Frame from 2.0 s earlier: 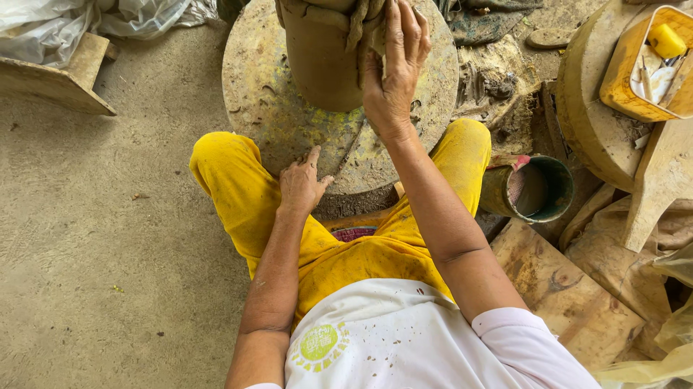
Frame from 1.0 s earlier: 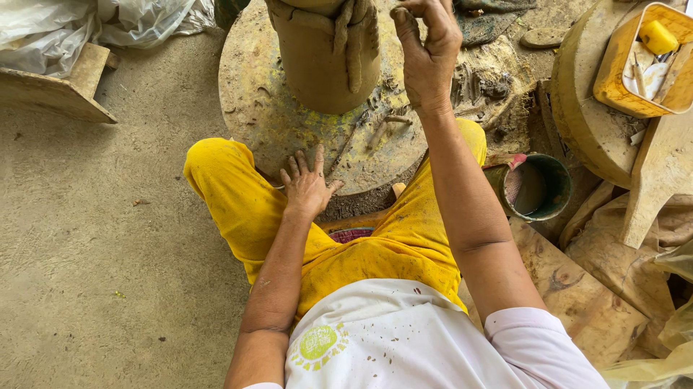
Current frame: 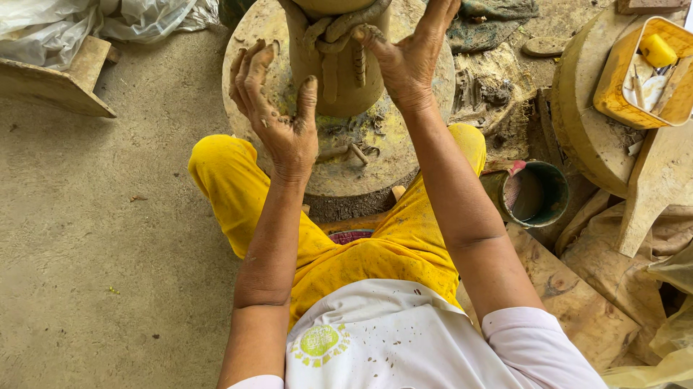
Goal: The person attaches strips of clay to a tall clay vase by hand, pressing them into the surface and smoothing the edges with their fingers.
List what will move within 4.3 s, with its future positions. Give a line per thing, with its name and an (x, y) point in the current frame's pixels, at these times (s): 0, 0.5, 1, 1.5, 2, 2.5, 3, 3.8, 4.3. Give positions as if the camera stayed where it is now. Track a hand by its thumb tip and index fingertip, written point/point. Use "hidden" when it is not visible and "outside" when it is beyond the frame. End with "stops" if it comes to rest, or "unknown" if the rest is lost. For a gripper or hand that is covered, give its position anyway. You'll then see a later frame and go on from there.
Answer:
left hand: (312, 80)/(269, 56) (306, 97)/(259, 70) (269, 71)/(277, 41) (276, 61)/(274, 35) (272, 59)/(267, 29) (275, 54)/(283, 30) (275, 56)/(290, 37) (278, 57)/(293, 37) (268, 54)/(282, 35)
right hand: (354, 37)/outside (347, 46)/outside (336, 52)/outside (338, 45)/outside (344, 49)/outside (359, 47)/outside (367, 39)/outside (384, 24)/outside (399, 33)/outside

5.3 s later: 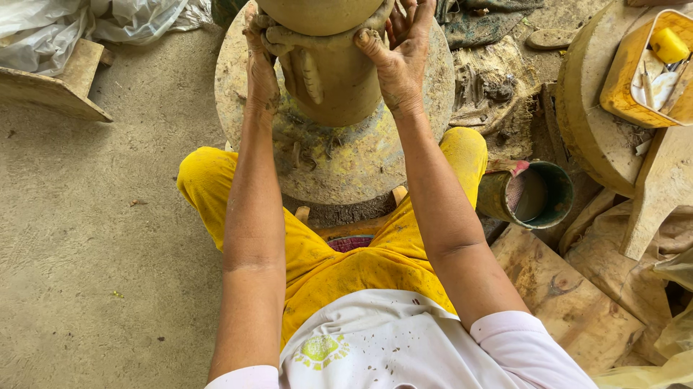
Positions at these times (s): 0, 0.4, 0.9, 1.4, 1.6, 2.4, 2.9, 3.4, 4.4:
left hand: (246, 44)/(282, 30) (242, 42)/(278, 32) (230, 40)/(219, 13) (283, 137)/(256, 123) (308, 147)/(281, 133) (296, 143)/(268, 128) (343, 154)/(320, 133) (332, 151)/(306, 131) (323, 146)/(294, 127)
right hand: (359, 44)/outside (368, 44)/outside (373, 44)/outside (370, 34)/outside stops

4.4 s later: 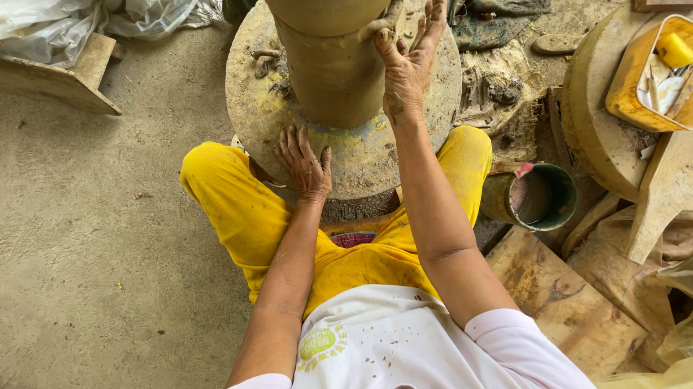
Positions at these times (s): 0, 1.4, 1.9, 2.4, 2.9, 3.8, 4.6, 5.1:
left hand: (329, 145)/(301, 127) (324, 144)/(292, 125) (311, 119)/(254, 102) (346, 67)/(243, 45) (354, 65)/(248, 24) (336, 57)/(247, 25) (328, 72)/(236, 24) (326, 53)/(233, 16)
right hand: (379, 40)/outside (362, 42)/(428, 6) (404, 48)/(463, 13) (378, 72)/(422, 30) (353, 52)/(387, 19) (423, 89)/(446, 74) (366, 63)/(393, 24) (368, 51)/(392, 27)

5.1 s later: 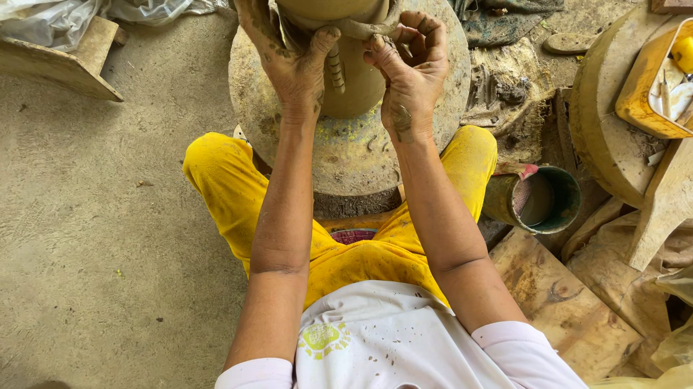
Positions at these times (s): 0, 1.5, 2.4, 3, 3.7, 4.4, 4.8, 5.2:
left hand: (336, 41)/outside (341, 32)/(243, 1) (350, 35)/(248, 2) (357, 28)/outside (348, 29)/(251, 3) (325, 35)/(233, 8) (327, 34)/(243, 4) (332, 42)/outside
right hand: (379, 41)/(405, 17) (377, 48)/(405, 21) (376, 50)/(400, 25) (403, 55)/(424, 39) (428, 93)/(465, 88) (353, 71)/(373, 42) (338, 61)/(361, 36) (345, 55)/(369, 32)

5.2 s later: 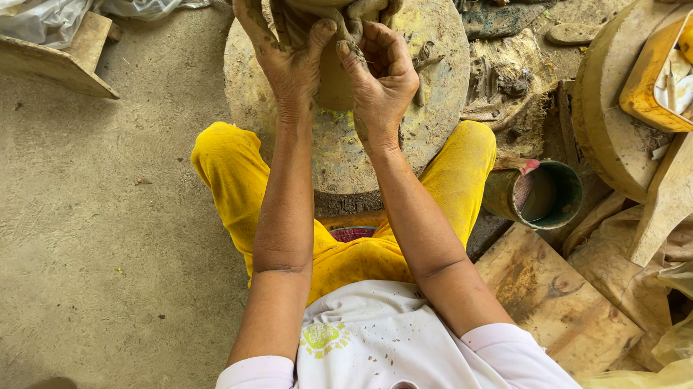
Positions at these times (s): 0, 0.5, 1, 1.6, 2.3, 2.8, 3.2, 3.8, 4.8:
tall clay vase: (330, 46) (332, 48) (337, 46) (339, 46) (335, 49) (340, 50) (340, 44) (348, 39) (345, 37)
round pottery wheel: (336, 128) (336, 128) (336, 128) (336, 128) (336, 128) (349, 129) (350, 126) (353, 124) (351, 120)
left hand: (329, 34)/outside (334, 26)/outside (338, 23)/outside (339, 22)/(241, 6) (308, 18)/outside (321, 20)/outside (334, 24)/outside (351, 19)/outside (355, 31)/(245, 0)
right hand: (342, 48)/(366, 24) (340, 42)/(362, 21) (359, 49)/(362, 44) (375, 68)/(382, 26) (425, 68)/(435, 39) (445, 90)/(456, 64) (443, 92)/(451, 70) (436, 104)/(446, 80) (444, 102)/(461, 80)

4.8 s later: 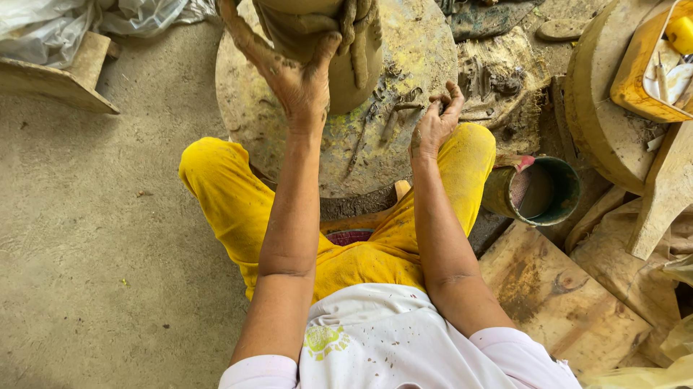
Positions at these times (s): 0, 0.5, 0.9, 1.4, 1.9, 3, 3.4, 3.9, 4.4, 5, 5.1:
left hand: (338, 44)/(227, 20) (316, 44)/(225, 11) (304, 44)/(233, 18) (293, 34)/(211, 5) (296, 23)/outside (336, 70)/(321, 65) (334, 70)/(289, 53) (335, 63)/(285, 46) (336, 63)/(282, 41) (339, 59)/(289, 45) (334, 48)/(286, 44)
right hand: (435, 107)/(450, 84) (436, 106)/(450, 84) (432, 106)/(444, 90) (427, 113)/(439, 96) (426, 113)/(439, 96) (424, 111)/(436, 95) stops

